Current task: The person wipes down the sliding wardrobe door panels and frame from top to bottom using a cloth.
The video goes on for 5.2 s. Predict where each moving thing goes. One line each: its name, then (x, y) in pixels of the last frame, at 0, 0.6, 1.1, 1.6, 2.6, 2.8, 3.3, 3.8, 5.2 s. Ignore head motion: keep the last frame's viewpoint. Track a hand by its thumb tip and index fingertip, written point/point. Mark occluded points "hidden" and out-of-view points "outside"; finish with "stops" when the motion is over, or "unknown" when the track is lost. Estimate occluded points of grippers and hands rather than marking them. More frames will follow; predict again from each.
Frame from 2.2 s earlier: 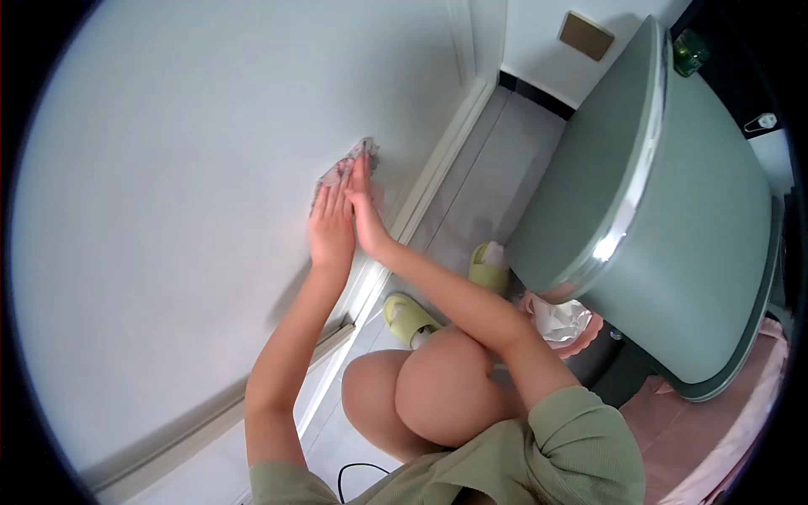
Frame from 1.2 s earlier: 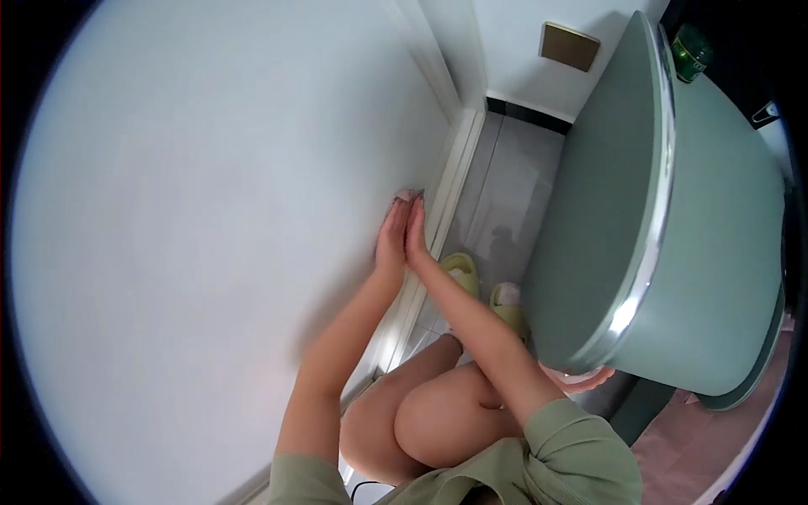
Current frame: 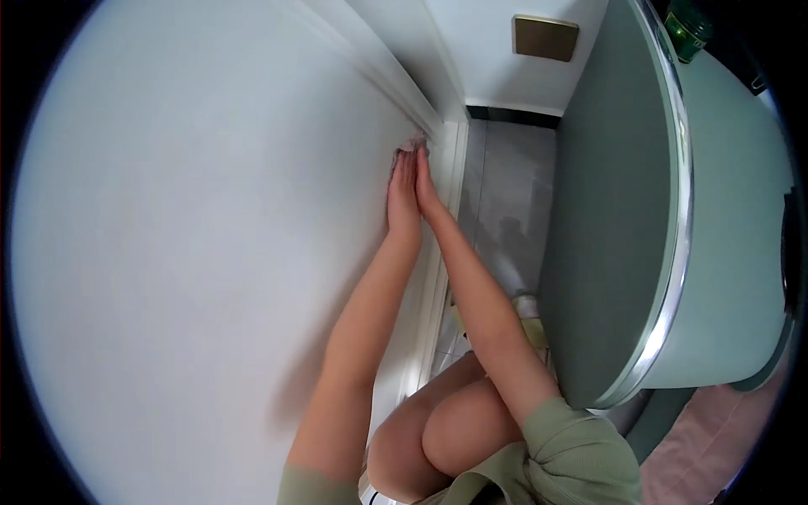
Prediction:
gray cleaning cloth: (409, 150) (427, 252) (444, 350) (437, 388) (441, 375) (416, 375) (419, 363) (415, 356) (427, 307)
left hand: (407, 188)/(415, 154) (427, 275)/(421, 254) (419, 351)/(426, 346) (430, 393)/(436, 390) (436, 396)/(431, 389) (416, 393)/(408, 388) (418, 376)/(412, 377) (444, 371)/(419, 361) (443, 342)/(425, 315)
right hand: (425, 152)/(415, 146) (433, 250)/(425, 241) (448, 342)/(436, 336) (428, 403)/(436, 376) (444, 366)/(443, 357) (423, 361)/(418, 354) (419, 346)/(414, 339) (433, 370)/(415, 360) (453, 326)/(430, 311)

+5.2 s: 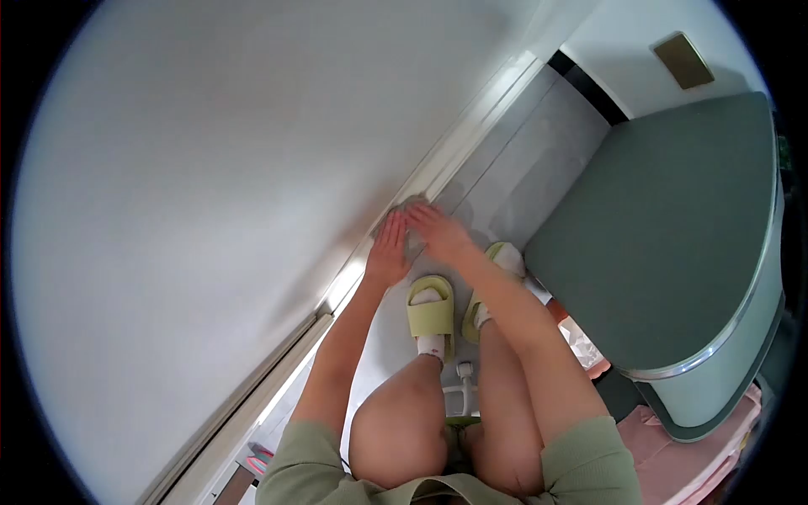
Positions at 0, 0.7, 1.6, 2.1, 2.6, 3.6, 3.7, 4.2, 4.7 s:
gray cleaning cloth: (407, 211) (416, 203) (443, 177) (452, 163) (487, 119) (517, 87) (526, 75) (525, 75) (483, 128)
left hand: (405, 258)/(401, 218) (425, 251)/(414, 208) (438, 232)/(436, 185) (447, 218)/(447, 176) (475, 172)/(484, 134) unknown
right hand: (426, 245)/(408, 216) (430, 237)/(421, 203) (444, 217)/(445, 178) (449, 188)/(454, 163) (475, 127)/(487, 118) (501, 95)/(511, 88) (511, 84)/(519, 78) (510, 85)/(517, 80) (471, 145)/(472, 142)

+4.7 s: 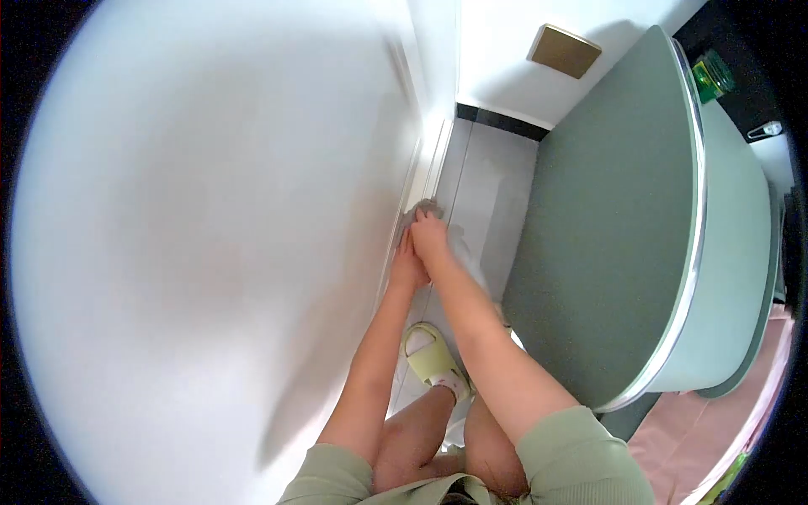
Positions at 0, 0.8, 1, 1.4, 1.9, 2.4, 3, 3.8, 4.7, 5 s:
gray cleaning cloth: (422, 212) (409, 347) (406, 422) outside outside hidden hidden hidden hidden hidden
left hand: (433, 263)/(422, 227) (406, 354)/(396, 342) (384, 421)/(383, 411) outside unknown
right hand: (417, 232)/(418, 227) (418, 336)/(415, 332) (418, 422)/(411, 411) outside outside unknown

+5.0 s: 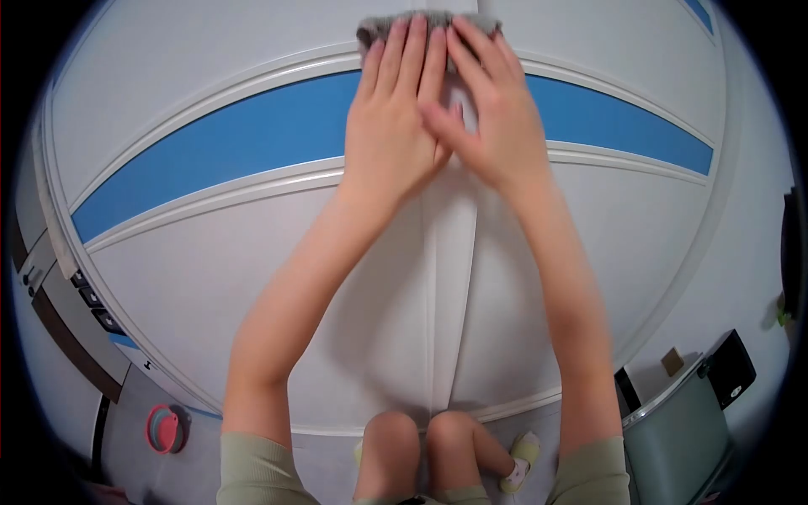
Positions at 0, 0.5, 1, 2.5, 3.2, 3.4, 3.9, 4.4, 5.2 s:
gray cleaning cloth: (431, 33) (437, 256) (438, 215) (437, 333) (432, 392) (433, 387) (433, 411) (434, 409) (429, 247)
left hand: (451, 113)/(441, 41) (438, 302)/(437, 254) (449, 284)/(446, 224) (432, 368)/(441, 336) (425, 419)/(436, 395) (429, 415)/(439, 391) (418, 428)/(434, 414) (420, 431)/(437, 411) (433, 296)/(433, 249)
right hand: (423, 117)/(455, 45) (428, 318)/(451, 259) (464, 261)/(459, 230) (462, 342)/(454, 338) (448, 397)/(446, 394) (450, 393)/(448, 392) (446, 413)/(447, 412) (448, 410)/(447, 408) (461, 260)/(453, 247)

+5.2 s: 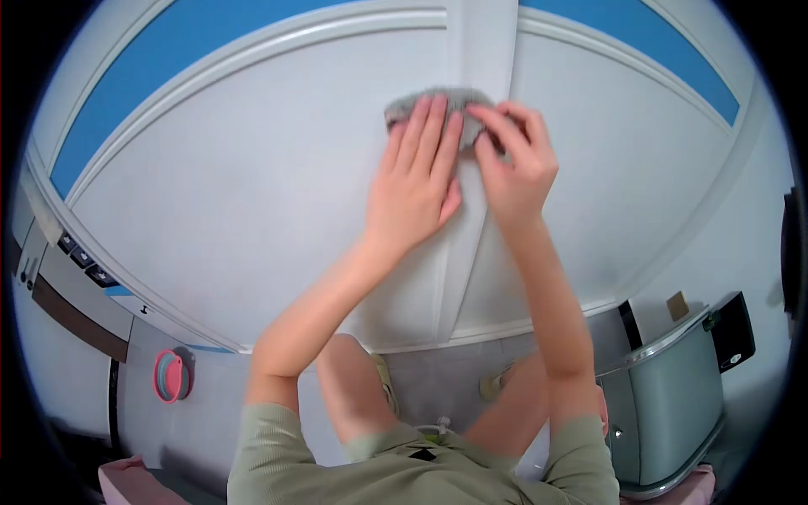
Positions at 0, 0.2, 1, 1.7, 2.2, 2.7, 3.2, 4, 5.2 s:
gray cleaning cloth: (444, 114) (412, 26) (336, 54) (277, 78) (291, 157) (261, 169) (201, 111) (220, 176) (147, 177)
left hand: (447, 177)/(450, 116) (420, 103)/(419, 30) (349, 126)/(347, 56) (304, 138)/(283, 78) (302, 206)/(291, 153) (287, 212)/(262, 167) (223, 168)/(200, 114) (246, 220)/(221, 178) (178, 204)/(150, 173)
right hand: (484, 133)/(475, 113) (461, 54)/(447, 34) (392, 69)/(364, 47) (313, 106)/(294, 75) (319, 168)/(298, 153) (283, 179)/(260, 164) (228, 118)/(208, 108) (239, 185)/(217, 176) (159, 188)/(140, 180)

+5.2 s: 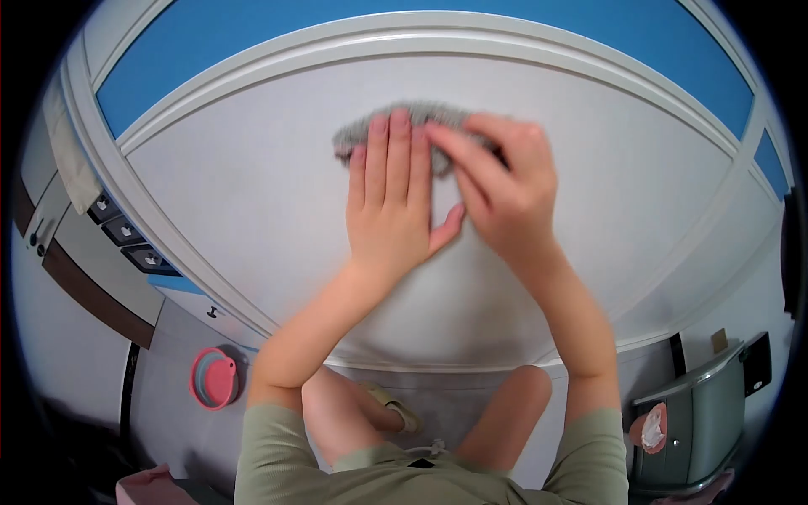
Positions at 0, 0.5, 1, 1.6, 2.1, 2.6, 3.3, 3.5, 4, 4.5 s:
gray cleaning cloth: (414, 134) (386, 215) (315, 186) (263, 137) (272, 232) (170, 153) (193, 221) (128, 167) (180, 246) (136, 190)
left hand: (453, 199)/(416, 130) (401, 262)/(388, 210) (365, 228)/(319, 176) (318, 197)/(274, 133) (312, 267)/(275, 227) (211, 192)/(174, 147) (230, 252)/(198, 214) (166, 196)/(134, 160) (232, 257)/(185, 238) (178, 213)/(139, 187)
right hand: (464, 167)/(445, 138) (427, 232)/(406, 218) (354, 209)/(328, 191) (312, 157)/(280, 141) (291, 248)/(263, 233) (199, 162)/(174, 151) (214, 234)/(191, 221) (148, 178)/(133, 168) (194, 255)/(182, 245) (158, 193)/(142, 188)

